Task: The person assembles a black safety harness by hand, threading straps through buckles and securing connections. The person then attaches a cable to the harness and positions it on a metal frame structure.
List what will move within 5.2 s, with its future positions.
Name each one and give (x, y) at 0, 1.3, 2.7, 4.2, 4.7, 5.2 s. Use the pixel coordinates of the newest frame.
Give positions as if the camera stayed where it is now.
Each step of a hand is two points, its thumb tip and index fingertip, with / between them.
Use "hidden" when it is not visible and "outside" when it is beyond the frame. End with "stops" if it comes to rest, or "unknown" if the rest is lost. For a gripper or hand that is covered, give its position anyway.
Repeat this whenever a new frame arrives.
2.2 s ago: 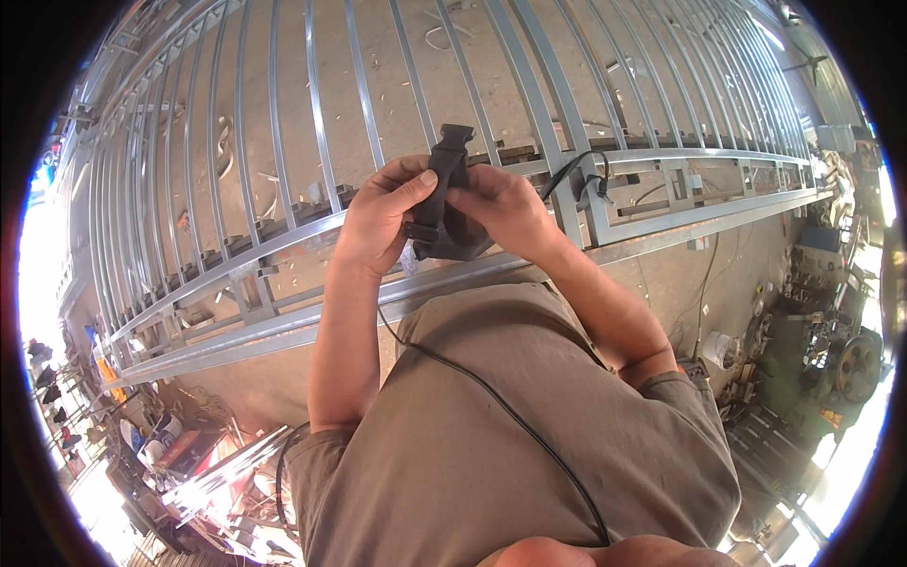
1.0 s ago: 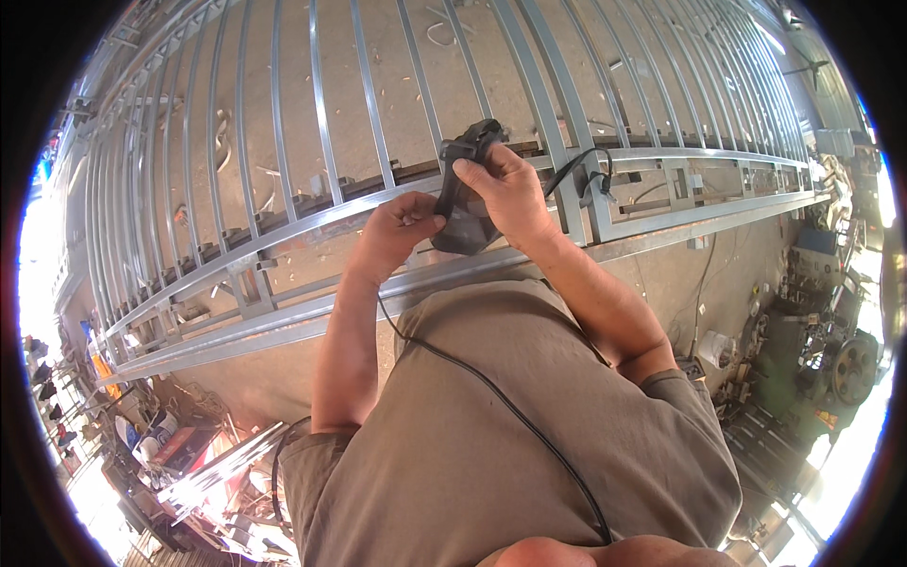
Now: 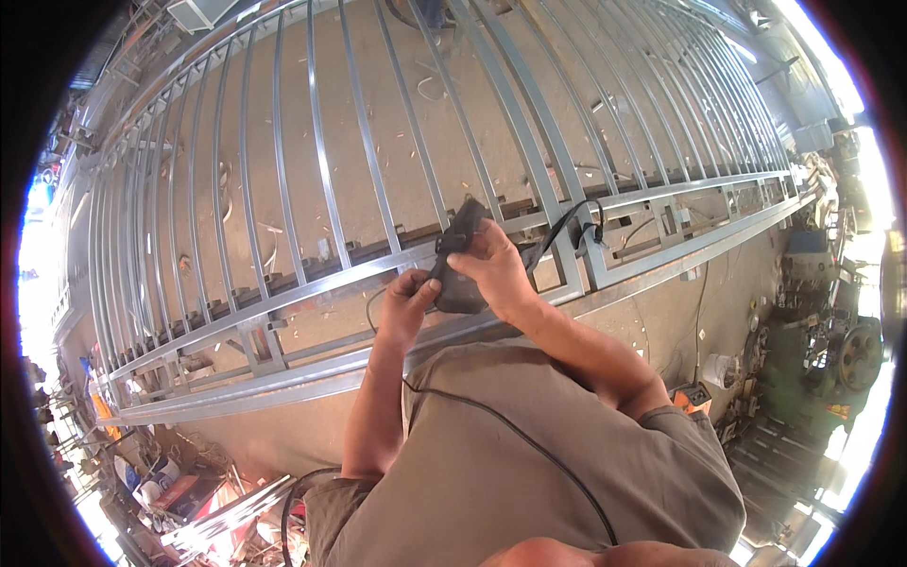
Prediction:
black harness pouch with buckled strap: (458, 278) (482, 277) (517, 288) (533, 273) (544, 295) (537, 293)
left hand: (437, 283)/(435, 281) (446, 228)/(452, 209) (528, 210)/(516, 206) (589, 183)/(566, 190) (575, 224)/(574, 223) (512, 232)/(513, 224)
right hand: (453, 260)/(456, 229) (531, 233)/(520, 222) (547, 176)/(555, 148) (675, 73)/(670, 64) unknown

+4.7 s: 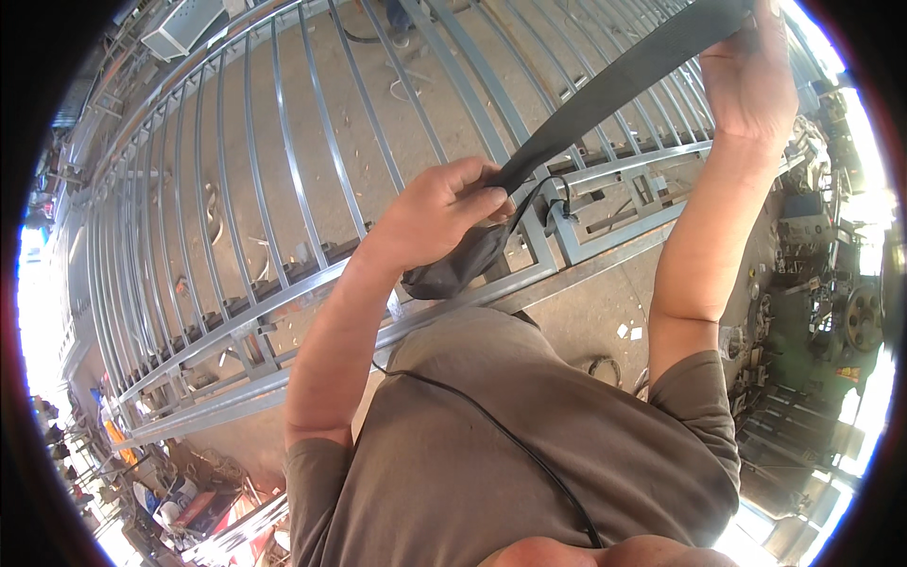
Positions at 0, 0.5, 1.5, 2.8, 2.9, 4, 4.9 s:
black harness pouch with buckled strap: (459, 261) (460, 261) (462, 252) (467, 241) (469, 241) (457, 245) (453, 256)
left hand: (504, 193)/(508, 193) (455, 211)/(458, 204) (343, 260)/(334, 268) (453, 213)/(448, 207) (454, 215)/(451, 208) (435, 211)/(429, 195) (443, 201)/(447, 196)

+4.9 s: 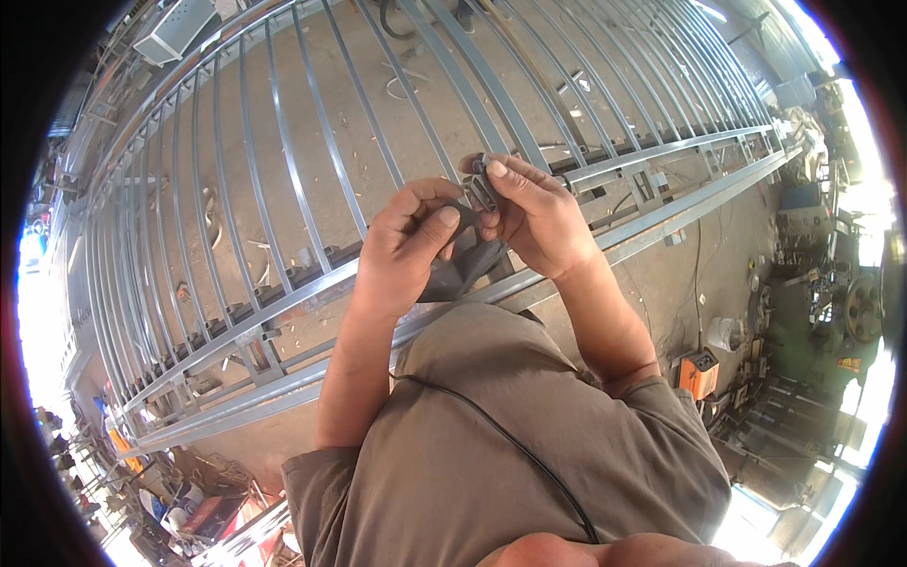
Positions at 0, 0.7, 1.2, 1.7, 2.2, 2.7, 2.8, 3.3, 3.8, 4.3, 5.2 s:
black harness pouch with buckled strap: (463, 262) (453, 264) (457, 262) (457, 264) (457, 264) (451, 268) (450, 269) (447, 270) (445, 273) (455, 273) (452, 289)
left hand: (452, 207)/(456, 202) (453, 227)/(435, 206) (446, 231)/(428, 210) (438, 242)/(435, 223) (435, 248)/(416, 227) (428, 250)/(411, 237) (426, 245)/(415, 236) (425, 248)/(421, 238) (426, 258)/(410, 230) (439, 269)/(436, 256) (430, 250)/(426, 224)
right hand: (500, 160)/(467, 165) (471, 182)/(445, 194) (463, 193)/(447, 188) (460, 223)/(448, 203) (463, 222)/(453, 204) (461, 217)/(448, 211) (457, 219)/(446, 216) (451, 216)/(441, 215) (449, 219)/(438, 215) (454, 229)/(445, 223) (464, 228)/(456, 225)

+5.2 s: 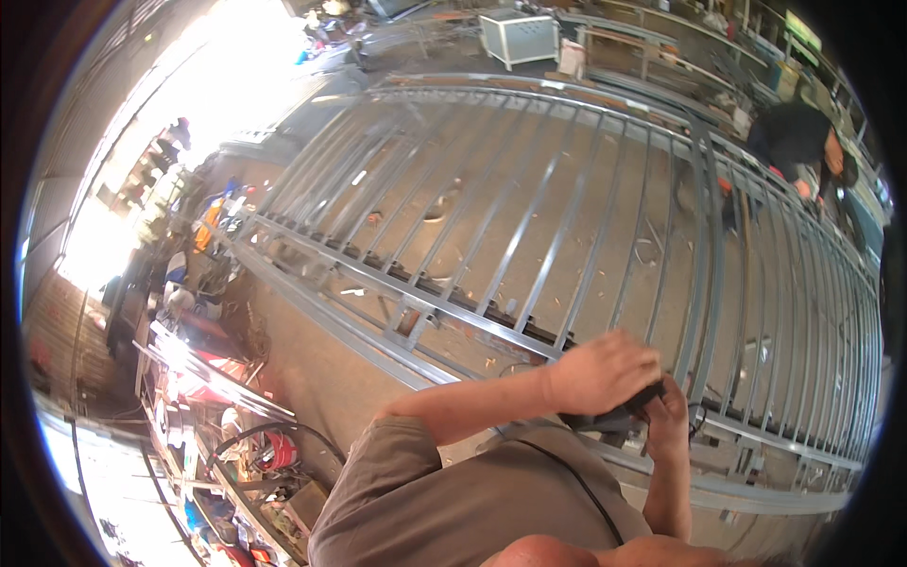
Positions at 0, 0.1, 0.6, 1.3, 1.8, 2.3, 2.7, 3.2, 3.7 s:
black harness pouch with buckled strap: (612, 412) (619, 404) (632, 398) (642, 405) (630, 402) (624, 400) (619, 400) (623, 395) (620, 389)
left hand: (635, 379)/(646, 363) (636, 358)/(648, 339) (611, 271)/(627, 254) (776, 339)/(781, 319) (644, 370)/(643, 363) (630, 373)/(628, 373) (619, 386)/(635, 369) (609, 387)/(614, 381) (603, 369)/(610, 368)
right hand: (645, 386)/(640, 381) (654, 384)/(653, 380) (671, 388)/(664, 389) (649, 367)/(650, 345) (688, 339)/(666, 343) (674, 350)/(673, 349) (678, 349)/(678, 349) (700, 357)/(698, 363) (695, 356)/(697, 357)

